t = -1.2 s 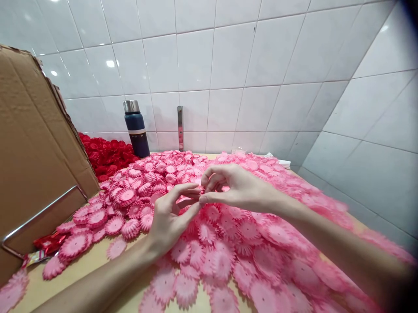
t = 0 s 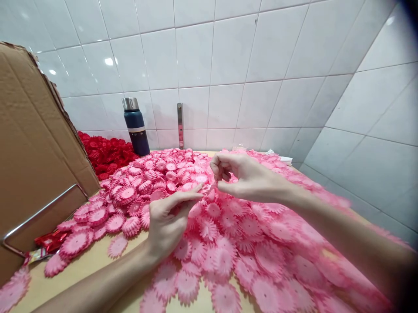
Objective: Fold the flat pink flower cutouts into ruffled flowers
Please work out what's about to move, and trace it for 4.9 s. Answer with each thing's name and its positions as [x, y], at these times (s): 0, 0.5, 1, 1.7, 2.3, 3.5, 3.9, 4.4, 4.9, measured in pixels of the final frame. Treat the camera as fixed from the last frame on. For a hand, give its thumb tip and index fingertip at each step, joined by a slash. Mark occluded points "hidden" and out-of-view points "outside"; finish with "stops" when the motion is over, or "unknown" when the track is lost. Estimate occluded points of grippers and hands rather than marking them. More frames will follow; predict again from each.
stack of pink flower cutouts: [206, 190] [193, 183] [189, 185] [196, 192] [199, 193] [200, 191] [201, 195] [196, 193] [200, 196]
left hand: [196, 201]/[203, 197] [192, 191]/[190, 179] [190, 190]/[188, 180] [198, 195]/[192, 182] [202, 206]/[200, 183] [200, 198]/[198, 188] [204, 205]/[201, 188] [200, 201]/[192, 181] [201, 205]/[199, 188]
right hand: [222, 186]/[221, 181] [239, 163]/[230, 163] [228, 171]/[233, 163] [206, 200]/[199, 194] [204, 205]/[205, 192] [214, 192]/[211, 191] [205, 193]/[207, 189] [215, 170]/[221, 168] [206, 197]/[205, 192]

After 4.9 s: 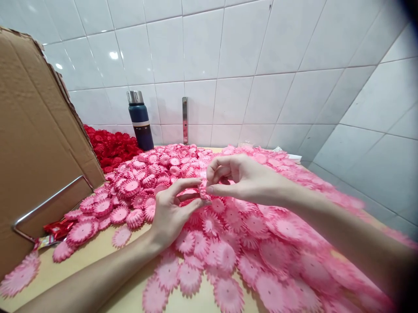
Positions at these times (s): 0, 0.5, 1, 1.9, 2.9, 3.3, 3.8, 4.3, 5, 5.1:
stack of pink flower cutouts: [204, 190] [205, 187] [205, 189] [208, 189] [203, 179] [200, 174] [194, 174] [187, 180] [199, 187] [203, 186]
single pink flower cutout: hidden hidden hidden hidden hidden [211, 166] [253, 123] hidden hidden hidden
left hand: [205, 199]/[203, 183] [206, 196]/[202, 183] [207, 203]/[207, 181] [206, 190]/[202, 185] [198, 189]/[198, 180] [199, 181]/[195, 173] [190, 178]/[184, 166] [189, 177]/[190, 187] [212, 193]/[215, 194] [208, 190]/[210, 196]
right hand: [210, 192]/[210, 187] [219, 186]/[213, 191] [209, 192]/[209, 183] [213, 199]/[220, 187] [211, 171]/[212, 167] [209, 164]/[214, 158] [248, 130]/[260, 121] [229, 147]/[236, 144] [199, 188]/[195, 182] [201, 186]/[197, 178]

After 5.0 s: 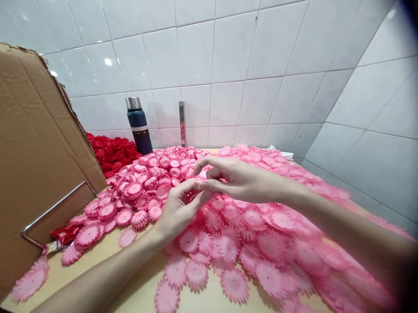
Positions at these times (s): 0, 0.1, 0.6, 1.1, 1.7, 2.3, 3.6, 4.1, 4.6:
stack of pink flower cutouts: [201, 186] [204, 185] [203, 178] [199, 183] [205, 185] [202, 178] [205, 184] [193, 177] hidden
left hand: [212, 191]/[215, 192] [208, 189]/[211, 194] [204, 183]/[206, 184] [203, 185]/[197, 171] [204, 186]/[201, 182] [204, 185]/[201, 182] [208, 188]/[205, 180] [196, 179]/[191, 169] [188, 175]/[182, 167]
right hand: [200, 186]/[197, 181] [203, 185]/[198, 178] [220, 162]/[221, 163] [215, 170]/[217, 166] [209, 177]/[208, 173] [207, 185]/[203, 173] [217, 178]/[214, 177] [222, 163]/[229, 163] [198, 233]/[196, 238]

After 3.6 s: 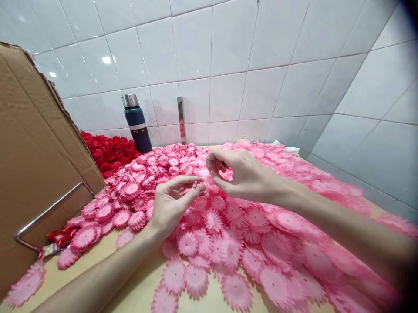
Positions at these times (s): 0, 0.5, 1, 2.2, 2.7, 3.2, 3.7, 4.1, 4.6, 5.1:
stack of pink flower cutouts: [203, 183] [190, 176] hidden hidden hidden hidden hidden hidden hidden hidden
stack of pink flower cutouts: [187, 243] [187, 243] [186, 239] [202, 185] [205, 185] [204, 186] [202, 185] stops
left hand: [206, 187]/[204, 179] [194, 177]/[188, 167] [186, 173]/[179, 166] [206, 196]/[204, 179] [208, 194]/[204, 181] [202, 187]/[199, 177] [204, 187]/[198, 185] [205, 190]/[200, 186] [205, 190]/[200, 185] [199, 183]/[192, 178]
right hand: [216, 177]/[212, 176] [221, 160]/[229, 159] [196, 235]/[194, 240] [203, 193]/[207, 184] [211, 198]/[216, 183] [215, 196]/[219, 180] [206, 190]/[207, 181] [205, 190]/[208, 183] [209, 188]/[210, 181] [214, 187]/[212, 183]

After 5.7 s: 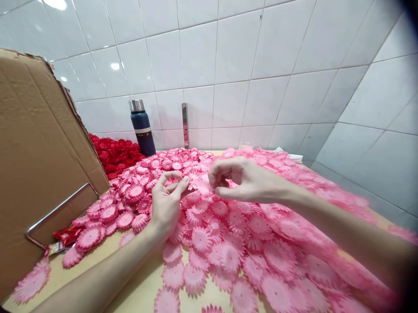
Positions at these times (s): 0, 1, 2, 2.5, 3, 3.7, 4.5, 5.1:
stack of pink flower cutouts: [190, 189] [197, 187] [202, 186] [200, 187] [199, 190] [199, 189] [198, 187] [197, 192]
left hand: [190, 179]/[182, 179] [196, 184]/[189, 184] [206, 190]/[195, 180] [202, 189]/[199, 185] [202, 190]/[198, 185] [202, 190]/[198, 181] [200, 187]/[197, 181] [198, 185]/[193, 207]
right hand: [223, 193]/[215, 193] [205, 194]/[202, 192] [210, 186]/[205, 191] [205, 193]/[196, 189] [207, 197]/[197, 201] [204, 201]/[197, 200] [233, 139]/[238, 139] [200, 194]/[200, 194]

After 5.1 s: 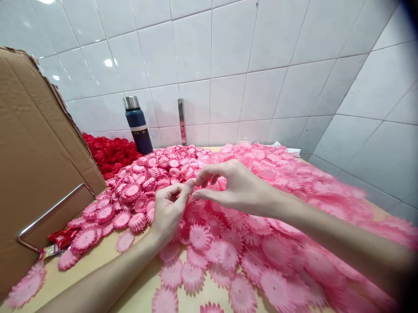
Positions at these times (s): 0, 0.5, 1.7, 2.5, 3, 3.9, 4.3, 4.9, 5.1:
stack of pink flower cutouts: [193, 190] [201, 190] [203, 186] [218, 209] [221, 219] [229, 211] [215, 203] [230, 209] [234, 215]
left hand: [194, 182]/[189, 205] [204, 191]/[201, 202] [204, 192]/[206, 188] [219, 207]/[213, 221] [229, 223]/[219, 229] [226, 213]/[222, 222] [215, 204]/[216, 206] [223, 214]/[226, 218] [224, 215]/[228, 220]
right hand: [196, 192]/[196, 192] [209, 183]/[209, 180] [224, 147]/[229, 140] [220, 214]/[220, 214] [233, 229]/[228, 223] [243, 199]/[256, 204] [249, 189]/[255, 189] [234, 214]/[233, 205] [233, 220]/[230, 204]

